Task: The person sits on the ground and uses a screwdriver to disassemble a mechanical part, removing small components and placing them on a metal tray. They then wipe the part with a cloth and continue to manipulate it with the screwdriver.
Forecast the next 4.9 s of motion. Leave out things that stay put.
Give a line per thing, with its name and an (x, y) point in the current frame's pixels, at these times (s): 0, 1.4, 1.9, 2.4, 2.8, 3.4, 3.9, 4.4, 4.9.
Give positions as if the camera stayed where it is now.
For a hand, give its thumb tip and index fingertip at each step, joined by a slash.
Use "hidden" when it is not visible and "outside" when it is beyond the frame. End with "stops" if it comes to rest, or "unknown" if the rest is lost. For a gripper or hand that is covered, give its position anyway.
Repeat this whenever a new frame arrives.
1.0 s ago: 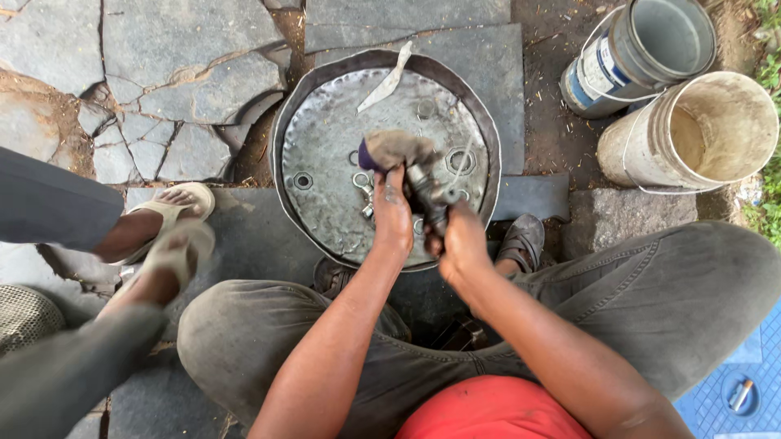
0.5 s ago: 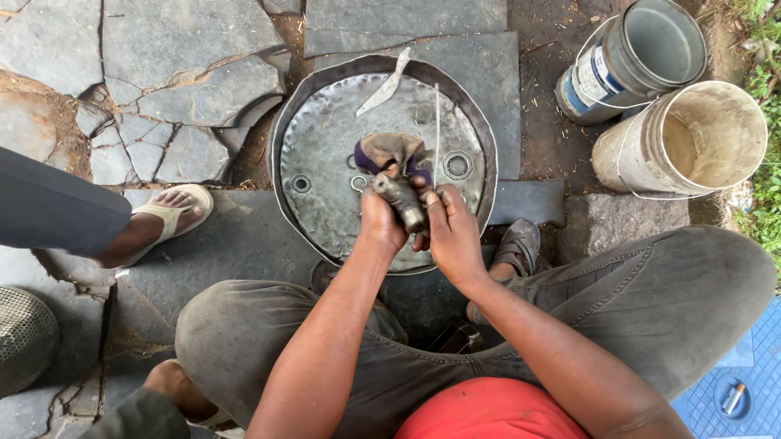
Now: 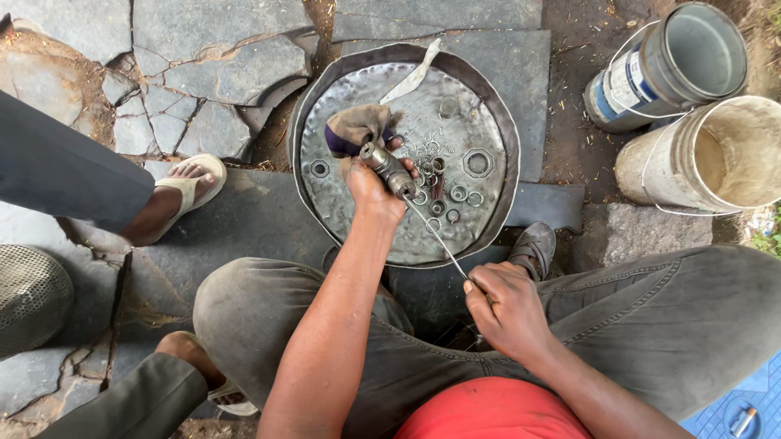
cylindrical metal mechanical part: (388, 169) (417, 186) (410, 189) (421, 181) (407, 169) (422, 173) (419, 170) (421, 170) (388, 177)
thin long screwdriver: (447, 251) (430, 224) (425, 220) (427, 216) (429, 212) (437, 214) (440, 212) (442, 212) (520, 204)
tan and purple cloth: (360, 128) (395, 115) (385, 119) (419, 123) (393, 117) (418, 138) (415, 131) (417, 135) (377, 137)
left hand: (364, 150)/(381, 141) (403, 151)/(393, 127) (394, 151)/(374, 126) (448, 167)/(418, 132) (425, 158)/(397, 133) (438, 172)/(402, 141) (436, 170)/(407, 143) (437, 170)/(411, 142) (396, 156)/(382, 146)
right hand: (468, 284)/(478, 290) (425, 216)/(421, 234) (425, 223)/(435, 228) (423, 220)/(435, 228) (429, 218)/(439, 232) (437, 219)/(444, 219) (437, 220)/(446, 222) (442, 217)/(447, 219) (552, 218)/(548, 223)

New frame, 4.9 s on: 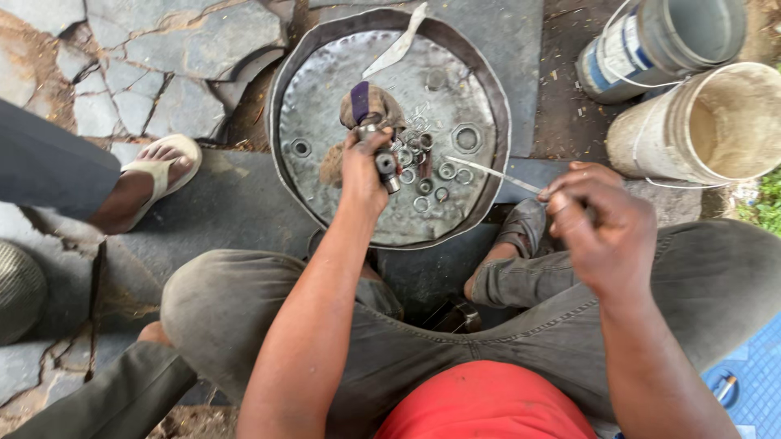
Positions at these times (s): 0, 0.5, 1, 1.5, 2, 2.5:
cylindrical metal mechanical part: (381, 156) (392, 160) (394, 162) (434, 207) (424, 191) (347, 142)
thin long screwdriver: (519, 183) (534, 154) (527, 158) (455, 141) (456, 196) (466, 193)
tan and purple cloth: (367, 113) (391, 105) (394, 109) (469, 157) (453, 143) (334, 87)
left hand: (388, 133)/(373, 123) (397, 134)/(387, 128) (402, 139)/(391, 132) (455, 183)/(457, 170) (450, 174)/(441, 161) (338, 107)/(338, 104)
right hand: (552, 197)/(548, 202) (572, 167)/(565, 180) (554, 170)/(550, 179) (480, 192)/(480, 175) (461, 206)/(464, 200) (488, 221)/(483, 224)

